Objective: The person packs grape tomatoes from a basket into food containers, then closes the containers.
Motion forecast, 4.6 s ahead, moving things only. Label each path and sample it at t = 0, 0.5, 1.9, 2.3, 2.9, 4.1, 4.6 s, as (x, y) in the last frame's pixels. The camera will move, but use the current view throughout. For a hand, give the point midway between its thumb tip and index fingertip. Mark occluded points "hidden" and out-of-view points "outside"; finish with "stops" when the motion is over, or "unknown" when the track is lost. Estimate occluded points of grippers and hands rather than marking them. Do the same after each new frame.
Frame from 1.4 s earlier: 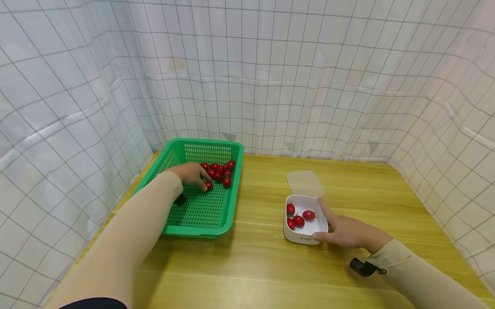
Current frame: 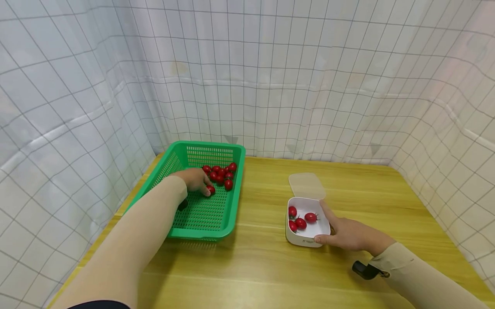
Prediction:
red grape tomato: (210, 191) (211, 190) (256, 176) (281, 187) (305, 204) (310, 223) (307, 232)
left hand: (205, 191) (204, 191) (250, 181) (275, 191) (298, 209) (308, 218) (306, 213)

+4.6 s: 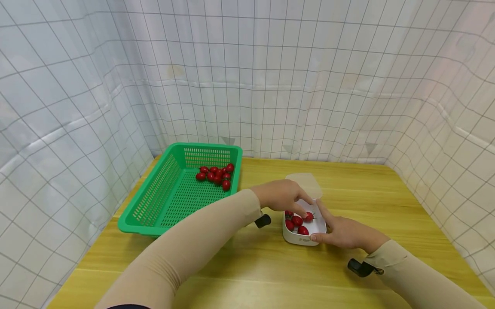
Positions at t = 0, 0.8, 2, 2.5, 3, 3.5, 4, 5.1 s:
red grape tomato: (226, 185) (226, 185) (223, 185) (224, 186) (226, 187) (226, 187) (226, 187) (225, 175)
left hand: (302, 211) (243, 160) (217, 186) (217, 187) (220, 188) (220, 189) (220, 189) (220, 177)

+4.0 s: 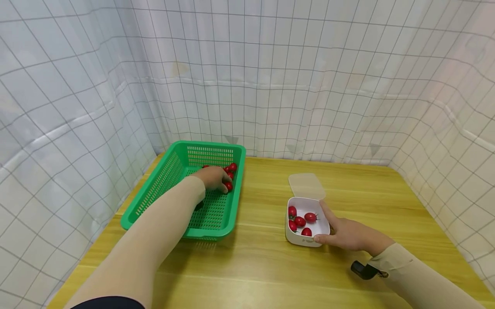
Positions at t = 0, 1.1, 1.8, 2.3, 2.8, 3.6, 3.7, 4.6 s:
red grape tomato: (229, 186) (228, 174) (240, 162) (271, 177) (295, 198) (306, 208) (307, 208) (316, 224)
left hand: (223, 188) (223, 176) (235, 166) (265, 183) (288, 203) (299, 212) (299, 212) (277, 182)

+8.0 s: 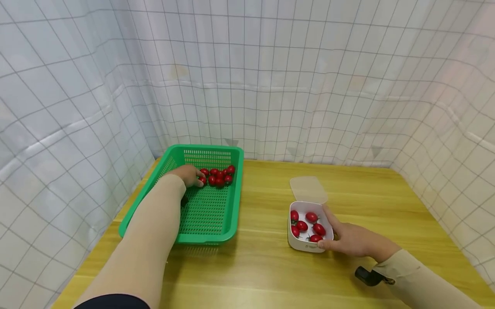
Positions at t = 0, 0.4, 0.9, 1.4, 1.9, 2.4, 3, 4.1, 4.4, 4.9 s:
red grape tomato: hidden (201, 178) (200, 169) (207, 165) (221, 168) (247, 175) (277, 190) (307, 209) (308, 210) (310, 213)

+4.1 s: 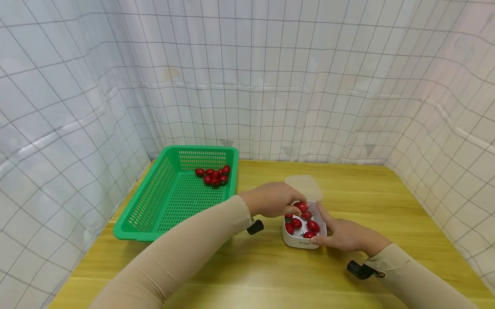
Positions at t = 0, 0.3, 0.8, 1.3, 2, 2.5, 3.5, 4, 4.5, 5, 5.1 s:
red grape tomato: (301, 207) (302, 208) (304, 211) (300, 231) stops
left hand: (295, 212) (295, 213) (297, 216) (299, 215) (256, 168) (214, 172) (211, 183) stops

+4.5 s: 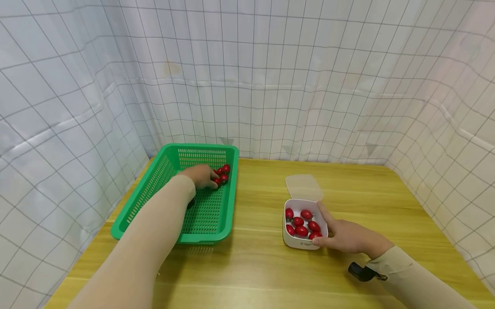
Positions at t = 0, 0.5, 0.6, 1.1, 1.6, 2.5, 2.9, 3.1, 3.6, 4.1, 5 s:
red grape tomato: (217, 182) (218, 182) (218, 182) (217, 182) (213, 175) (230, 160) (256, 171) (266, 176) (291, 193) (301, 204) (306, 209)

